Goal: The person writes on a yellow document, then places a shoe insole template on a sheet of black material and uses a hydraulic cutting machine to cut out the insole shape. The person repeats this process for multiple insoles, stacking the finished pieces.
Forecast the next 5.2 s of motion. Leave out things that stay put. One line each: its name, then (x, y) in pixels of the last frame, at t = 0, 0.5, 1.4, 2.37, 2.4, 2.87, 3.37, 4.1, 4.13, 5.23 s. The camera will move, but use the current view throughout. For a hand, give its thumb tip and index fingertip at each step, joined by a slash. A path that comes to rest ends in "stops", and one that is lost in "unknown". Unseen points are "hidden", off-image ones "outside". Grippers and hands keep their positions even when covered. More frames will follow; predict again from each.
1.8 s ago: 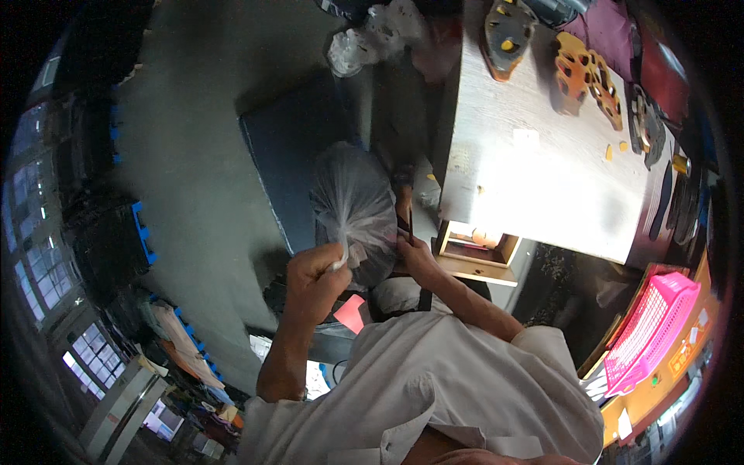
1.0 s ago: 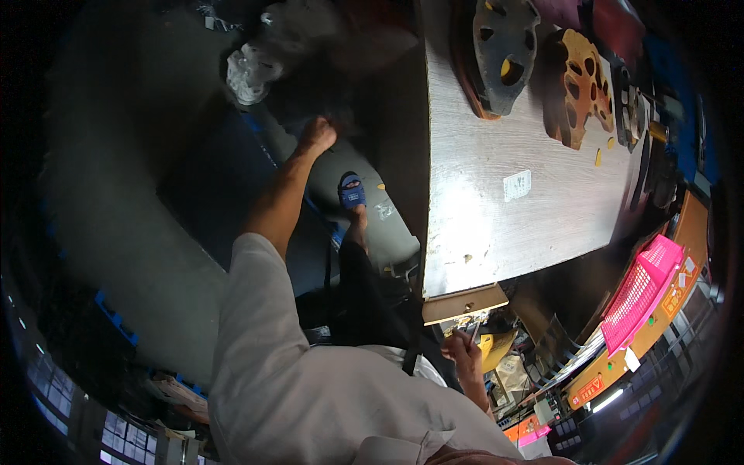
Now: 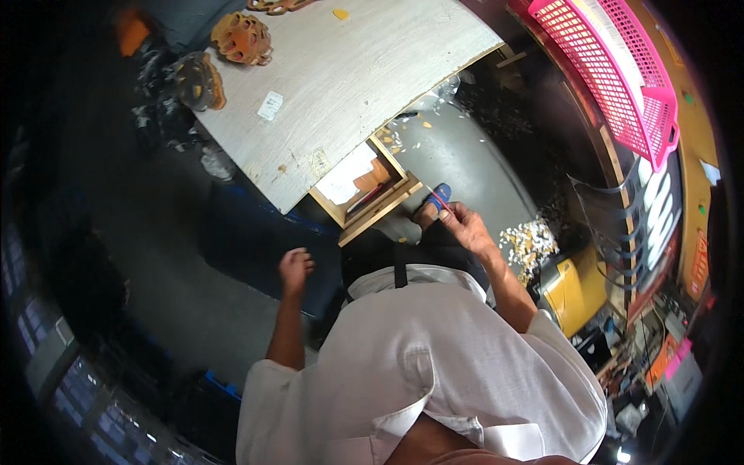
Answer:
red pen: (441, 201) (391, 201) (388, 176) hidden hidden hidden hidden hidden hidden hidden
pink plastic basket with papers: (610, 70) (610, 70) (610, 70) (610, 70) (610, 70) (610, 70) (610, 70) (593, 54) (594, 52) hidden
left hand: (302, 250)/(304, 248) (401, 221)/(400, 223) (395, 175)/(406, 176) (348, 200)/(362, 197) (345, 198)/(359, 195) (370, 165)/(379, 172) (581, 52)/(542, 58) (583, 55)/(569, 46) (582, 53)/(568, 44) unknown
right hand: (443, 213)/(442, 212) (406, 204)/(394, 197) (420, 189)/(404, 176) (545, 204)/(543, 204) (546, 204)/(544, 204) (544, 209)/(540, 206) (654, 169)/(649, 168) (655, 138)/(650, 128) (656, 137)/(650, 126) unknown

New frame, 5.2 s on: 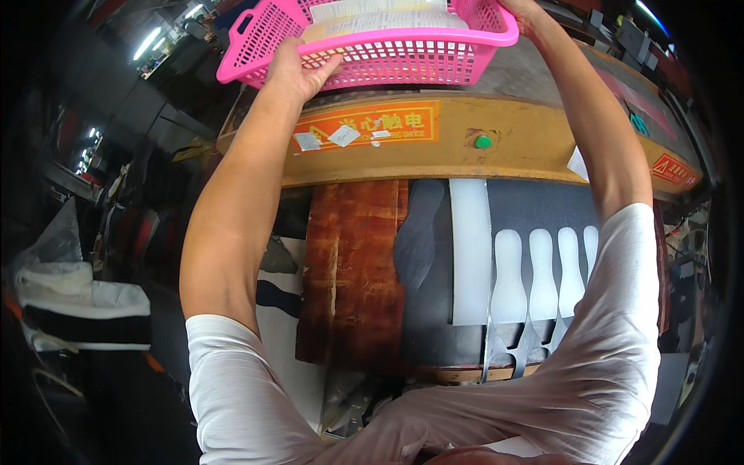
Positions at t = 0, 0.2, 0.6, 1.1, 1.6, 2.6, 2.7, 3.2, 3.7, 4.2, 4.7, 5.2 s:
pink plastic basket with papers: (370, 37) (377, 54) (311, 57) stops
black sheet with cut-outs: (556, 244) (556, 244) (556, 244) (556, 244) (556, 244) (556, 244) (556, 244) (552, 263) (553, 282) (547, 275) stops
metal insole template die: hidden hidden hidden (640, 287) (640, 287) (640, 287) (640, 287) (640, 287) (640, 287) (639, 276) (631, 266) (532, 257)
black insole: (418, 232) (418, 232) (418, 232) (418, 232) (418, 232) (410, 216) (408, 217) (390, 301) stops
wooden sliding tray with white cutting board: (477, 279) (477, 279) (477, 279) (477, 279) (521, 297) (525, 280) (517, 281) stops
left hand: (298, 40)/(318, 44) (317, 38)/(332, 45) (349, 249)/(352, 237) (417, 357)/(420, 350) (422, 354)/(420, 347) (396, 256)/(379, 241) (381, 256)/(371, 246) (446, 342)/(431, 334) (474, 357)/(469, 366) (461, 345)/(457, 346) (438, 342)/(436, 337) (473, 294)/(470, 286)
right hand: outside (481, 6)/outside (567, 188)/(562, 187) (524, 365)/(525, 358) (519, 366)/(518, 358) (574, 356)/(572, 352) (579, 354)/(577, 350) (613, 321)/(615, 316) (616, 336)/(611, 343) (627, 291)/(639, 280) (626, 279)/(628, 252) (545, 273)/(519, 265)

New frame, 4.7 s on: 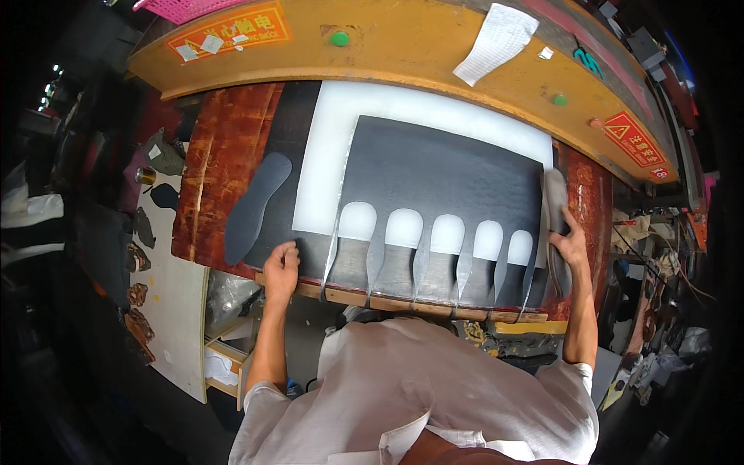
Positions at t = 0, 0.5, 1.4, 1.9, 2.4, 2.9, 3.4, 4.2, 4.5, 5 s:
metal insole template die: (557, 221) (409, 168) (415, 163) (415, 158) (414, 158) (413, 147) (411, 137) (411, 150) stops
left hand: (294, 247)/(296, 242) (329, 197)/(330, 189) (367, 201)/(344, 174) (355, 199)/(342, 167) (350, 199)/(339, 172) (340, 190)/(331, 161) (356, 237)/(356, 226) (361, 255)/(360, 255) stops
right hand: (549, 235)/(559, 206) (430, 192)/(394, 175) (473, 148)/(479, 141) (479, 147)/(482, 138) (479, 150)/(481, 139) (472, 145)/(475, 137) (492, 142)/(488, 138) (476, 151)/(472, 157) (470, 142)/(462, 146) (467, 140)/(474, 133)

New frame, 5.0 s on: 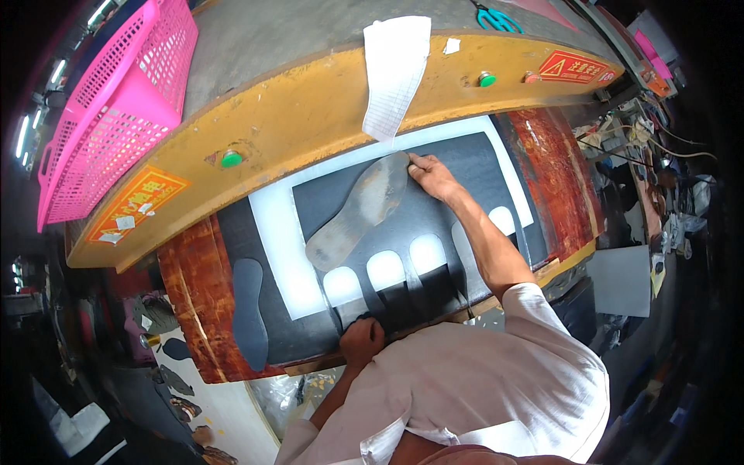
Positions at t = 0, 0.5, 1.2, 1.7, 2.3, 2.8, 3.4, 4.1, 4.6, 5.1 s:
metal insole template die: (360, 212) (308, 175) (308, 175) (308, 175) (360, 219) (438, 193) (456, 200) (457, 201) (459, 201) (420, 147)
wooden sliding tray with white cutting board: (393, 238) (375, 198) (376, 193) (380, 205) (392, 252) (392, 252) (392, 252) (392, 252) (392, 252) (404, 206)
left hand: (376, 323)/(375, 323) (345, 252)/(342, 252) (330, 213)/(328, 217) (343, 246)/(343, 249) (396, 271)/(391, 259) (398, 281)/(393, 270) (396, 283)/(393, 270) (395, 286)/(391, 274) (396, 284)/(392, 271) (365, 220)/(361, 207)
right hand: (410, 166)/(413, 152) (461, 125)/(466, 116) (450, 177)/(448, 175) (457, 205)/(457, 200) (377, 229)/(336, 214) (459, 207)/(411, 183) (473, 210)/(433, 205) (469, 215)/(434, 208) (476, 215)/(438, 209) (473, 181)/(469, 150)

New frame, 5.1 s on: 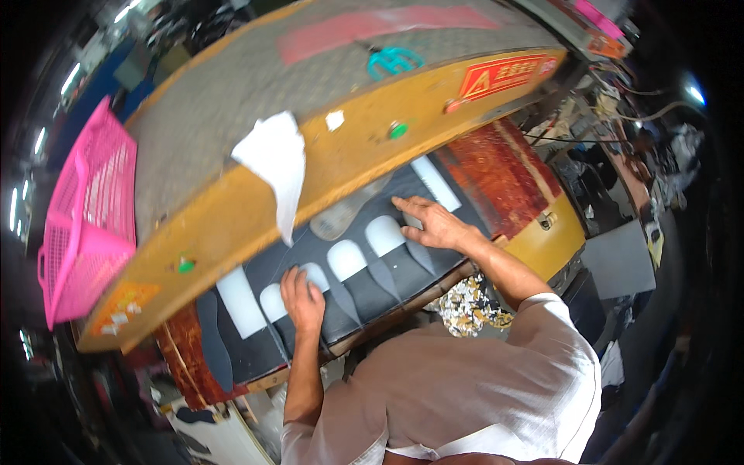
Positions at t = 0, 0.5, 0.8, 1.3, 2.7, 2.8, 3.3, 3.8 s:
metal insole template die: (349, 207) hidden hidden hidden (513, 223) (521, 224) stops
black insole: hidden hidden hidden hidden (331, 317) (331, 317) (340, 297) (226, 333)
wooden sliding tray with white cutting board: (358, 262) (342, 233) (344, 234) (347, 251) (353, 294) stops
left hand: (315, 286)/(309, 275) (332, 271)/(326, 271) (332, 271)/(325, 271) (357, 301)/(355, 298) (349, 287)/(318, 273) (352, 282)/(321, 265) (371, 276)/(328, 264) (211, 336)/(219, 326)
right hand: (410, 227)/(400, 197) (375, 210)/(379, 183) (371, 247)/(377, 245) (404, 276)/(400, 269) (501, 221)/(501, 195) (460, 221)/(455, 197) (345, 260)/(351, 249) (340, 242)/(345, 239)

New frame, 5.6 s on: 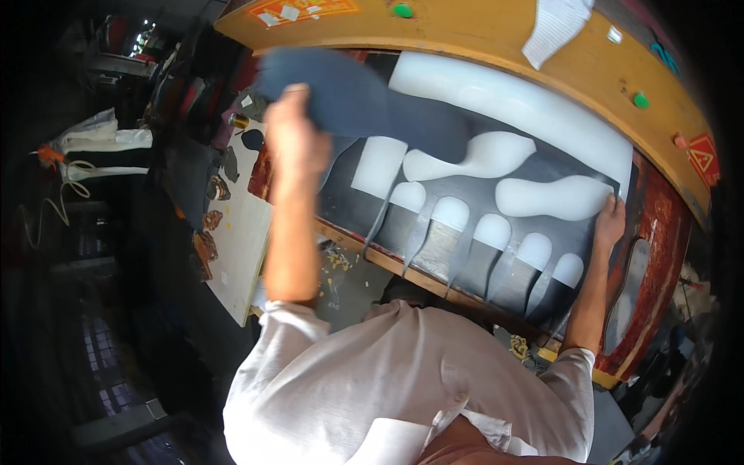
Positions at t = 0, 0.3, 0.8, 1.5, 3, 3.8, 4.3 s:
black insole: (335, 157) (335, 157) (335, 157) (336, 174) (355, 151) (359, 179) (318, 158)
black insole: (360, 102) (252, 106) (335, 157) (340, 173) (360, 151) (360, 179) (326, 157)
black insole: (363, 105) (251, 106) (337, 156) (338, 173) (359, 149) (356, 178) (328, 156)
left hand: (322, 87)/(339, 90) (229, 104)/(235, 100) (290, 186)/(296, 173) (332, 207)/(325, 190) (330, 213)/(326, 181) (334, 211)/(342, 182) (322, 199)/(323, 181)
right hand: (612, 196)/(614, 195) (625, 189)/(640, 184) (519, 201)/(524, 197) (352, 154)/(348, 149) (355, 123)/(335, 118) (358, 149)/(354, 150) (337, 123)/(332, 125)

